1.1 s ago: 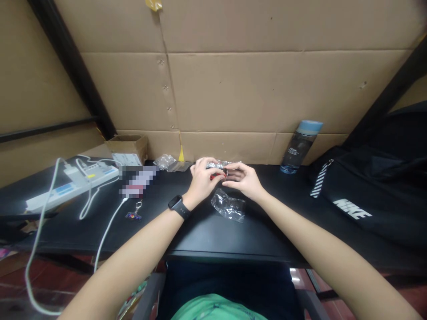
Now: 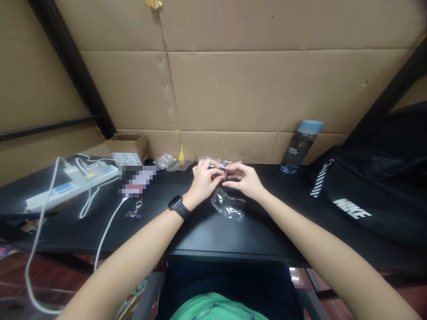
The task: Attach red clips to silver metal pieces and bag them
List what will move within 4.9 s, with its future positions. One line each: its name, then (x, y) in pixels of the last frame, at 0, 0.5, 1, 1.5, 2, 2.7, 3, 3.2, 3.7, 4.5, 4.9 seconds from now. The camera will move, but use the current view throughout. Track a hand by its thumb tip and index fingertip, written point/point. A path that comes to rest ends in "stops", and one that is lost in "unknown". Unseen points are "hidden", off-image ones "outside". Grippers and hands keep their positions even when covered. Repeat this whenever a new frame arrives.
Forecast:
round silver metal piece: (225, 173) (223, 175) (222, 173) (221, 171) (223, 174) (225, 174) (222, 173) (223, 172) (230, 183) (227, 187) (227, 187)
small red clip: (220, 174) (216, 176) (215, 176) (217, 174) (221, 175) (223, 174) (225, 173) (226, 172) (231, 179) (227, 182) (227, 182)
left hand: (223, 175)/(224, 177) (223, 176)/(224, 178) (225, 181)/(223, 167) (224, 182)/(222, 164) (224, 183)/(227, 172) (225, 183)/(227, 171) (224, 182)/(225, 170) (224, 182)/(225, 169) (226, 185)/(232, 181) (227, 184)/(233, 188) (220, 173)/(223, 174)
right hand: (225, 186)/(226, 170) (222, 186)/(224, 172) (225, 184)/(222, 171) (232, 176)/(230, 174) (228, 175)/(227, 175) (229, 175)/(226, 176) (232, 173)/(230, 173) (233, 172)/(231, 173) (233, 179)/(233, 181) (249, 170)/(243, 170) (249, 181)/(243, 170)

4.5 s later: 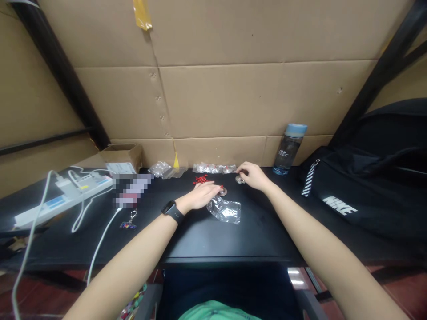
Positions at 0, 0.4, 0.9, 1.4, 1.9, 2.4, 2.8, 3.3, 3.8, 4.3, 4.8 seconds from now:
round silver metal piece: (240, 180) (240, 180) (239, 180) (240, 180) (240, 179) (239, 175) (232, 173) (221, 179) stops
small red clip: (202, 180) (202, 180) (202, 180) (202, 180) (202, 180) (202, 180) (202, 180) (203, 179) (206, 179) (213, 179) (211, 180)
left hand: (220, 188)/(226, 192) (213, 178)/(216, 178) (205, 178)/(207, 176) (204, 177)/(207, 176) (198, 179)/(202, 175) (197, 185)/(197, 185) (202, 181)/(201, 182) (213, 178)/(214, 177) (214, 176)/(214, 176) (219, 180)/(219, 180) (220, 180)/(219, 181)
right hand: (242, 173)/(236, 174) (242, 184)/(236, 174) (240, 182)/(237, 179) (241, 183)/(239, 178) (242, 184)/(240, 173) (237, 180)/(235, 169) (235, 181)/(231, 170) (225, 186)/(222, 172) (224, 186)/(222, 172) stops

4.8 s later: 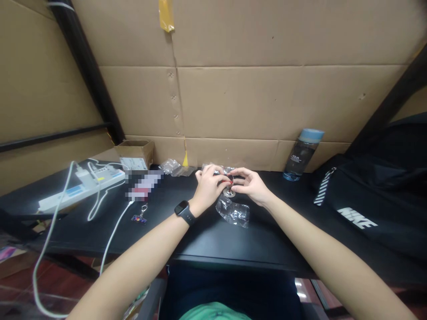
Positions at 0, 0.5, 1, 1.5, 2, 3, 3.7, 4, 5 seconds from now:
round silver metal piece: (231, 180) (226, 181) (226, 182) (226, 175) (226, 175) (229, 181) (227, 181) (226, 180) (238, 191)
small red clip: (229, 180) (222, 183) (220, 182) (224, 180) (222, 179) (229, 182) (233, 182) (233, 181) (242, 188)
left hand: (230, 182)/(229, 183) (225, 184)/(225, 185) (224, 185)/(225, 186) (222, 171)/(223, 175) (229, 183)/(224, 171) (232, 189)/(230, 176) (231, 191)/(230, 177) (230, 188)/(228, 176) (230, 183)/(234, 193)
right hand: (233, 190)/(232, 174) (228, 193)/(226, 177) (226, 192)/(228, 175) (229, 188)/(227, 174) (231, 185)/(228, 173) (231, 182)/(230, 182) (235, 181)/(235, 182) (235, 182)/(235, 183) (243, 185)/(245, 186)

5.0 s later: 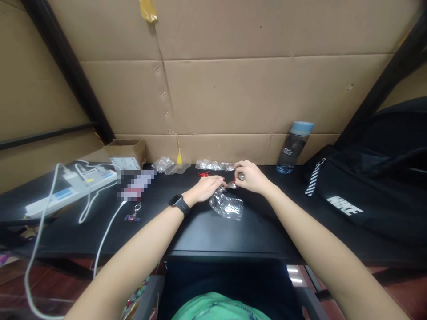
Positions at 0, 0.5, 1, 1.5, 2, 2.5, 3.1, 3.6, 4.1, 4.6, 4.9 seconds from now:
round silver metal piece: (221, 187) (220, 186) (215, 187) (214, 188) (215, 189) (214, 180) (214, 169) (217, 174) stops
round silver metal piece: (232, 186) (234, 187) (232, 188) (232, 188) (231, 188) (232, 188) (226, 174) (221, 175) stops
small red clip: hidden hidden hidden (213, 185) hidden hidden (212, 172) hidden hidden hidden hidden
small red clip: (234, 182) (237, 184) (234, 184) (234, 184) hidden hidden (232, 169) (225, 171) (225, 173) (227, 174) (228, 174)
left hand: (223, 179)/(228, 187) (221, 182)/(225, 189) (214, 183)/(219, 186) (212, 184)/(219, 181) (213, 185)/(216, 190) (211, 182)/(214, 188) (214, 173)/(216, 176) (219, 177)/(221, 178) (218, 177)/(219, 178) stops
right hand: (237, 180)/(238, 181) (238, 184)/(240, 184) (237, 186)/(233, 184) (235, 186)/(233, 187) (234, 186)/(230, 187) (235, 187)/(234, 188) (232, 171)/(231, 172) (224, 174)/(224, 173) (224, 177)/(225, 175) (223, 178)/(218, 170) (220, 180)/(217, 173)

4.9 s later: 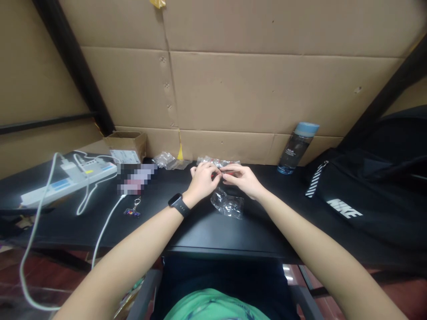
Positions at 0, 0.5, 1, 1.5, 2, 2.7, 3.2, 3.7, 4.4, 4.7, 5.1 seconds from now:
round silver metal piece: (222, 172) (227, 171) (241, 183) (237, 183) (237, 188) (228, 194) (226, 197) (225, 197) (224, 201) (219, 203) (219, 199)
round silver metal piece: (224, 172) (230, 171) (243, 183) (239, 183) (239, 187) (230, 194) (228, 197) (226, 197) (225, 201) (221, 203) (220, 199)
small red clip: hidden (221, 173) (238, 185) (235, 183) (235, 188) (226, 193) (225, 195) (223, 195) (222, 198) (219, 199) (218, 198)
small red clip: (232, 172) (233, 173) (245, 182) (241, 182) (240, 185) (232, 190) (228, 194) (227, 194) (225, 196) stops
small clear plastic bag: (227, 204) (227, 204) (229, 200) (226, 199) (221, 201) (219, 202) (219, 201) (217, 201) (217, 204) (216, 203) (220, 195)
left hand: (221, 175)/(220, 177) (219, 176)/(222, 174) (224, 209)/(230, 200) (222, 202)/(226, 196) (221, 196)/(224, 195) (221, 198)/(223, 193) (221, 198)/(223, 190) (221, 198)/(221, 190) (223, 198)/(221, 190) (223, 198)/(222, 189) (221, 195)/(216, 192)
right hand: (224, 177)/(220, 170) (228, 178)/(225, 168) (241, 191)/(232, 186) (236, 194)/(228, 185) (237, 199)/(232, 192) (234, 201)/(226, 193) (234, 201)/(226, 191) (232, 200)/(226, 190) (230, 201)/(224, 196) (225, 201)/(224, 193) (226, 186)/(227, 183)

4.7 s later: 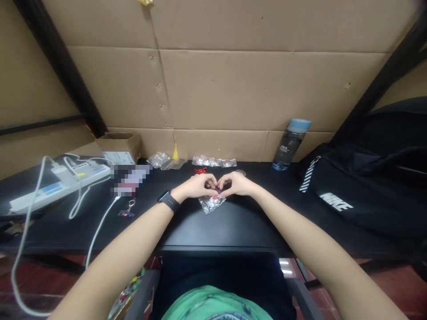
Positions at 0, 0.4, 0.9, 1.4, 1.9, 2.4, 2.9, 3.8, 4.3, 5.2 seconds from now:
round silver metal piece: (214, 201) (214, 197) (214, 192) (213, 183) (217, 182) (216, 182) (216, 179) (217, 186) (217, 187) (215, 183)
round silver metal piece: (216, 201) (215, 197) (216, 192) (215, 183) (218, 182) (217, 182) (217, 179) (219, 186) (219, 187) (217, 183)
small red clip: (214, 197) (213, 196) (213, 193) (213, 184) (217, 182) (216, 182) (216, 179) (218, 184) hidden hidden
small red clip: (217, 196) (217, 194) (218, 190) (215, 182) (219, 181) (218, 181) (218, 178) (221, 184) hidden hidden
small clear plastic bag: (211, 202) (215, 194) (218, 188) (213, 180) (215, 180) (215, 179) (215, 179) (217, 186) (217, 187) (216, 183)
left hand: (218, 196)/(217, 187) (216, 194)/(212, 190) (217, 183)/(215, 184) (216, 174)/(214, 174) (216, 177)/(212, 176) (215, 177)/(212, 172) (214, 173)/(212, 171) (210, 184)/(217, 182) (204, 185)/(216, 191) (204, 185)/(213, 189)
right hand: (220, 199)/(219, 191) (221, 184)/(221, 181) (230, 166)/(230, 163) (221, 180)/(219, 178) (220, 179)/(220, 178) (220, 178)/(220, 176) (221, 175)/(221, 172) (227, 182)/(222, 179) (229, 186)/(223, 189) (225, 187)/(217, 188)

